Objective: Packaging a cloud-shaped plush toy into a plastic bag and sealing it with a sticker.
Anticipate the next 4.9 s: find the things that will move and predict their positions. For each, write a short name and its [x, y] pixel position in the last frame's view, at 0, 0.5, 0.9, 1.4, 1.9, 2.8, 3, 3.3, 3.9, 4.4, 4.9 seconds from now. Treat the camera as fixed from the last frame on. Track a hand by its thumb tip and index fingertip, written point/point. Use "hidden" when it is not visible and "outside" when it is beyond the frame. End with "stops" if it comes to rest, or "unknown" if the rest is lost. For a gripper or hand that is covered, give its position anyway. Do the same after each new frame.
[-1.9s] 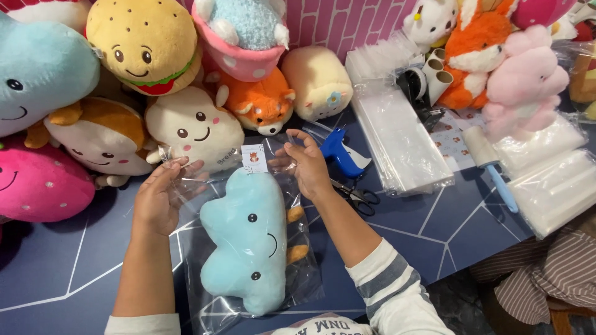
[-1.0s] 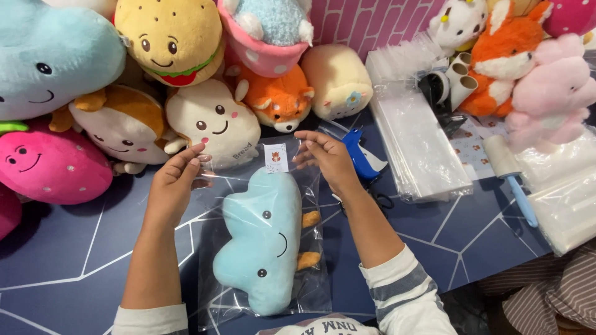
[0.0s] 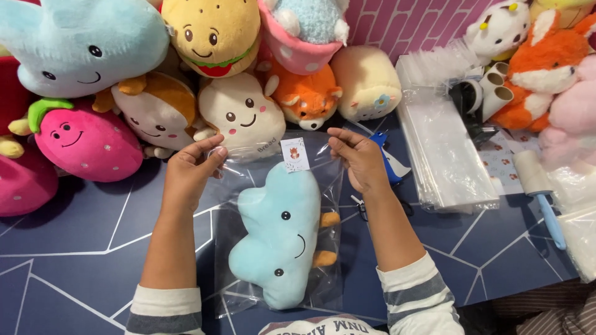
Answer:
small light blue cloud plush with tag: [279, 236] [282, 234] [267, 245] [274, 246] [273, 244] [257, 238] [254, 237] [250, 236] [252, 234] [253, 227] [264, 222]
clear plastic bag: [277, 229] [276, 228] [282, 232] [292, 232] [294, 242] [279, 240] [274, 240] [270, 240] [270, 240] [271, 233] [277, 230]
left hand: [222, 151]/[216, 139] [226, 139]/[225, 126] [273, 135]/[267, 111] [316, 291]/[321, 237] [303, 290]/[312, 238] [314, 285]/[321, 244] [304, 279]/[315, 249] [306, 285]/[315, 258] [308, 286]/[320, 254] [300, 290]/[312, 257] [229, 161]/[225, 162]
right hand: [331, 140]/[332, 132] [328, 149]/[327, 143] [351, 200]/[342, 192] [359, 213]/[364, 212] [360, 225]/[349, 224] [325, 267]/[337, 249] [323, 255]/[333, 242] [323, 263]/[323, 258] [329, 186]/[328, 183] [343, 197]/[339, 187] [349, 199]/[348, 187]

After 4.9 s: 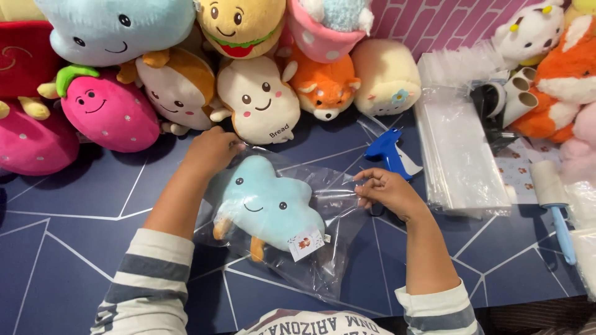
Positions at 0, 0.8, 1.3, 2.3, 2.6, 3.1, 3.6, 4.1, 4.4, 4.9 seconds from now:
small light blue cloud plush with tag: [269, 207] [262, 206] [267, 207] [269, 216] [265, 220] [302, 206] [297, 221] stops
clear plastic bag: [281, 216] [277, 213] [280, 211] [280, 217] [278, 216] [296, 201] [298, 209] stops
left hand: [240, 145]/[237, 145] [211, 149]/[212, 154] [201, 188]/[203, 201] [321, 146]/[300, 144] [304, 141]/[296, 148] [225, 128]/[245, 133] [218, 127]/[221, 135] [214, 134]/[226, 125] [232, 146]/[222, 119] [224, 147]/[220, 127]
right hand: [355, 191]/[356, 180] [357, 179]/[360, 167] [358, 171]/[359, 159] [368, 227]/[374, 205] [365, 217]/[375, 199] [396, 124]/[399, 133] [371, 135]/[373, 124] [370, 133]/[372, 124] [363, 137]/[372, 119] [363, 149]/[371, 125]

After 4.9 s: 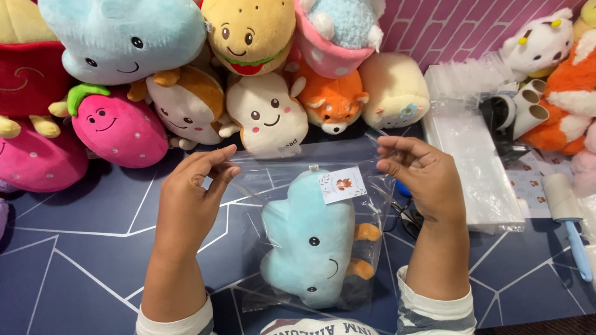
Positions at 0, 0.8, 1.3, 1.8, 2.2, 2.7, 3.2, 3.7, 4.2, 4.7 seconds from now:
left hand: [236, 167]/[233, 147] [243, 167]/[238, 169] [240, 168]/[239, 168] [239, 161]/[239, 145] [237, 162]/[250, 157] [251, 167]/[247, 164] [251, 169]/[248, 172] [248, 164]/[250, 168] [250, 169]/[261, 171] [274, 176]/[275, 175]
right hand: [376, 166]/[384, 142] [380, 160]/[384, 149] [379, 162]/[382, 163] [382, 156]/[387, 145] [382, 155]/[371, 148] [361, 170]/[367, 152] [360, 167]/[362, 157] [358, 160]/[356, 164] [351, 152]/[349, 154] [349, 155]/[349, 155]

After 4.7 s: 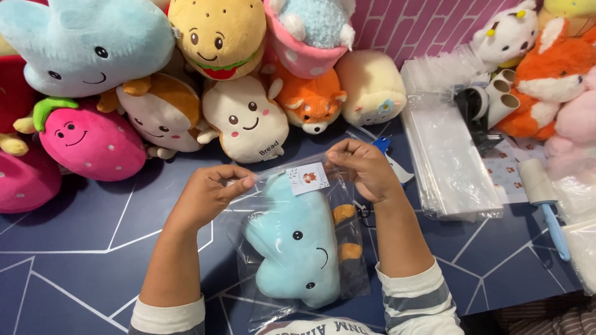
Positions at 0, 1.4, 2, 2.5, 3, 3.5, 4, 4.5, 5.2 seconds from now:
small light blue cloud plush with tag: [294, 240] [308, 239] [309, 243] [300, 251] [293, 258] [295, 255] [294, 253] [296, 252] [295, 247]
clear plastic bag: [298, 239] [310, 237] [311, 240] [302, 249] [295, 255] [297, 254] [296, 252] [298, 250] [302, 241]
left hand: [254, 180]/[256, 179] [281, 170]/[278, 177] [287, 173]/[284, 180] [273, 185]/[271, 187] [261, 189]/[259, 194] [262, 177]/[266, 187] [275, 180]/[272, 187] [282, 180]/[281, 184] [279, 176]/[279, 180]
right hand: [329, 154]/[329, 154] [347, 157]/[342, 156] [330, 160]/[334, 166] [291, 176]/[295, 178] [279, 180]/[283, 183] [285, 177]/[289, 180] [287, 174]/[290, 179] [290, 174]/[291, 179] [495, 116]/[492, 127]

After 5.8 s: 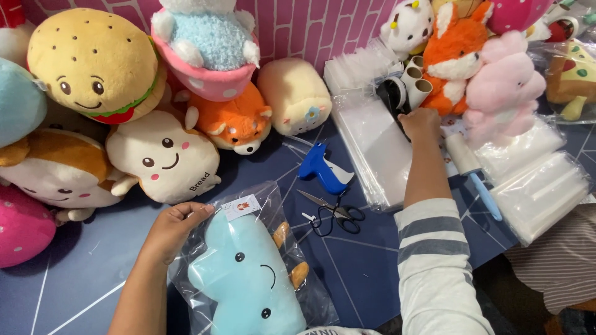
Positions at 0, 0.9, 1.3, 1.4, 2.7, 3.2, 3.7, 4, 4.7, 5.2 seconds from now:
small light blue cloud plush with tag: [246, 277] [245, 277] [245, 276] [244, 276] [243, 277] [243, 274] [243, 276] [243, 276] [241, 285] [198, 198]
clear plastic bag: [252, 268] [251, 268] [251, 267] [250, 267] [249, 267] [249, 265] [249, 267] [250, 267] [242, 272] [214, 184]
piece of clear tape: hidden hidden hidden hidden hidden [420, 115] [423, 122] [419, 123] [424, 125] [319, 139]
left hand: [213, 208]/[214, 212] [212, 207]/[213, 210] [213, 208]/[213, 211] [212, 208]/[213, 211] [210, 208]/[212, 209] [209, 206]/[210, 209] [208, 208]/[210, 210] [209, 209]/[210, 210] [203, 207]/[201, 216] [199, 176]/[185, 180]
right hand: [401, 113]/[409, 119] [405, 116]/[404, 118] [403, 107]/[404, 108] [402, 107]/[405, 111] [407, 101]/[405, 104] [427, 112]/[434, 101] [422, 125]/[427, 119] [415, 126]/[423, 120] [431, 126]/[437, 121] [312, 194]/[320, 142]

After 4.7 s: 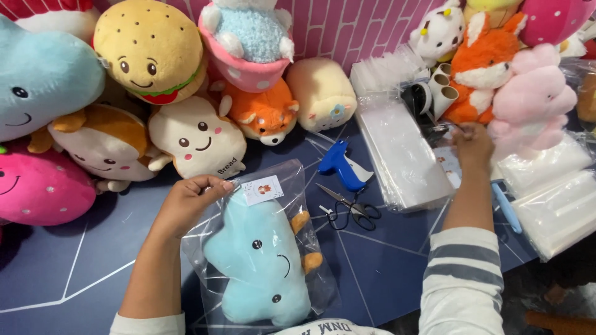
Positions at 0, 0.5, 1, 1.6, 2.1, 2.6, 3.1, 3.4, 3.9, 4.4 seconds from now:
small light blue cloud plush with tag: [260, 261] [239, 158] [263, 248] [253, 248] [253, 246] [251, 249] [251, 245] [250, 248] [246, 248] [253, 239]
clear plastic bag: [261, 249] [254, 148] [262, 255] [251, 256] [250, 254] [248, 257] [248, 253] [249, 255] [245, 256] [252, 246]
piece of clear tape: [447, 130] [350, 121] [308, 282] [259, 309] [266, 317] hidden hidden hidden hidden hidden
left hand: [231, 185]/[228, 193] [241, 144]/[228, 148] [270, 323]/[275, 326] [256, 316]/[259, 321] [264, 312]/[260, 315] [251, 312]/[258, 319] [243, 328]/[244, 324] [255, 323]/[250, 325] [238, 317]/[247, 322] [247, 304]/[250, 311]
right hand: [454, 131]/[461, 127] [338, 173]/[352, 124] [322, 296]/[316, 280] [274, 321]/[258, 301] [272, 322]/[277, 313] [278, 325]/[263, 331] [265, 317]/[254, 323] [266, 322]/[254, 291] [256, 317]/[258, 292] [288, 302]/[288, 304]

